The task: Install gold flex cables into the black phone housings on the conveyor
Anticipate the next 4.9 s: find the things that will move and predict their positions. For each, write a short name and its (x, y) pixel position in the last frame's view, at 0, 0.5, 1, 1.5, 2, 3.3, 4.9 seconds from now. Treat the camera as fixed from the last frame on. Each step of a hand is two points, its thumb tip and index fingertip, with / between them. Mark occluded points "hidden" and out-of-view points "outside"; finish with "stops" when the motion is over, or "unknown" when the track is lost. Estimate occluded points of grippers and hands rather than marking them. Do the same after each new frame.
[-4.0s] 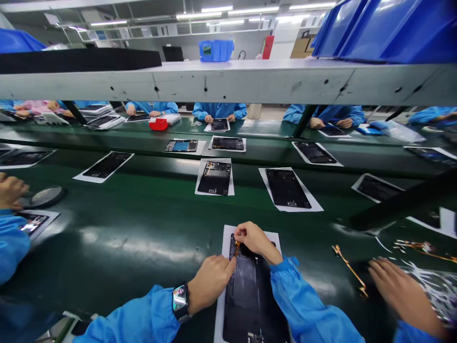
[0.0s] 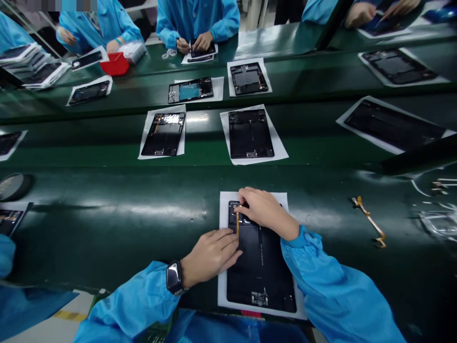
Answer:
black phone housing: (260, 257) (260, 257) (260, 257) (260, 257) (260, 257) (256, 260) (234, 133)
black phone housing: (250, 133) (250, 133) (250, 133) (250, 133) (250, 133) (250, 133) (191, 139)
gold flex cable: (238, 223) (238, 225) (236, 228) (235, 227) (235, 228) (221, 125) (221, 125)
left hand: (239, 251)/(241, 242) (234, 257)/(240, 240) (226, 252)/(235, 233) (227, 255)/(232, 231) (227, 255)/(232, 232) (246, 203)/(247, 196) (201, 164)/(199, 160)
right hand: (239, 206)/(243, 204) (260, 243)/(258, 246) (245, 252)/(241, 250) (237, 253)/(232, 248) (234, 254)/(229, 250) (315, 213)/(310, 221) (343, 218)/(333, 212)

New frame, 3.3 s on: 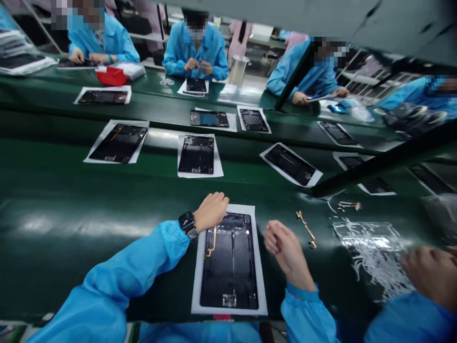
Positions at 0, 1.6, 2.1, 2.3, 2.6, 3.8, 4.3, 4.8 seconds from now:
black phone housing: (230, 261) (195, 150) stops
black phone housing: (197, 154) (180, 153) (207, 229) (221, 252) (235, 264) (229, 256) stops
gold flex cable: (306, 229) hidden hidden hidden (259, 287) (215, 228) stops
left hand: (224, 213)/(225, 207) (187, 177)/(186, 173) (211, 264)/(212, 260) (224, 293)/(222, 297) (250, 299)/(242, 263) (214, 245)/(218, 241) (212, 243)/(216, 240) (213, 247)/(217, 243)
right hand: (273, 220)/(271, 228) (290, 223)/(284, 220) unknown

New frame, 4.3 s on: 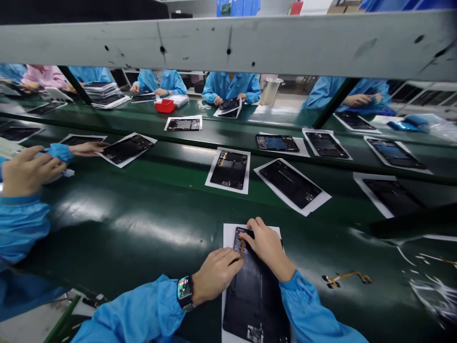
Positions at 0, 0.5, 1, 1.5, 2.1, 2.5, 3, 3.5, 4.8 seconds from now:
left hand: (239, 266)/(243, 265) (240, 272)/(244, 268) (239, 273)/(243, 268) (242, 278)/(245, 267) (236, 274)/(243, 267) (233, 279)/(241, 249) (232, 286)/(240, 250) stops
right hand: (243, 232)/(249, 230) (243, 234)/(249, 231) (244, 234)/(250, 230) (268, 238)/(254, 232) (263, 280)/(258, 271) (241, 274)/(236, 276) (239, 277)/(232, 271) stops

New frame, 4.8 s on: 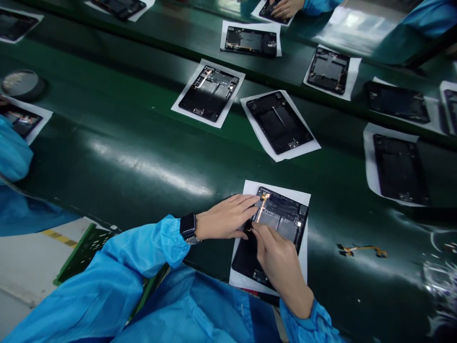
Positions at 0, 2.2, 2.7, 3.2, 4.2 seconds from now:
black phone housing: (280, 122) (265, 101) (282, 201) (266, 242) (263, 244)
gold flex cable: (261, 209) (284, 88) stops
gold flex cable: (362, 249) hidden hidden hidden (251, 206)
left hand: (245, 237)/(264, 209) (275, 140)/(273, 131) (275, 240)/(284, 239) (273, 315)/(288, 286) (254, 226)/(258, 224)

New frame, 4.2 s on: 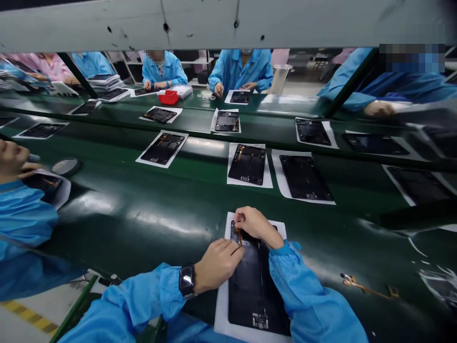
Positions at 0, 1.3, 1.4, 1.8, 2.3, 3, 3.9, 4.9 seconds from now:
left hand: (239, 254)/(243, 252) (238, 259)/(242, 258) (239, 260)/(243, 258) (240, 264)/(242, 261) (239, 264)/(242, 261) (240, 265)/(242, 261) (234, 275)/(239, 264) (232, 281)/(240, 232)
right hand: (238, 225)/(237, 225) (238, 227)/(241, 222) (239, 228)/(242, 222) (238, 227)/(242, 222) (238, 227)/(243, 221) (238, 227)/(243, 221) (262, 254)/(260, 255) (238, 266)/(234, 266)

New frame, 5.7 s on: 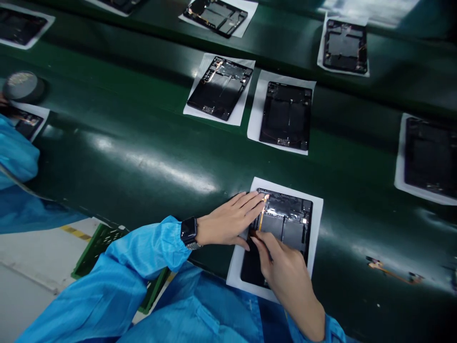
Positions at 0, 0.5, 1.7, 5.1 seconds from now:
black phone housing: (286, 116) (286, 116) (286, 116) (301, 252)
gold flex cable: (262, 214) (260, 215) (265, 219) (313, 76)
gold flex cable: (394, 273) (394, 273) (394, 273) (374, 276)
left hand: (249, 244)/(269, 205) (249, 244)/(266, 204) (250, 244)/(269, 206) (287, 285)/(282, 281)
right hand: (259, 240)/(254, 238) (263, 240)/(261, 239) (259, 240)/(256, 244) (453, 330)/(427, 308)

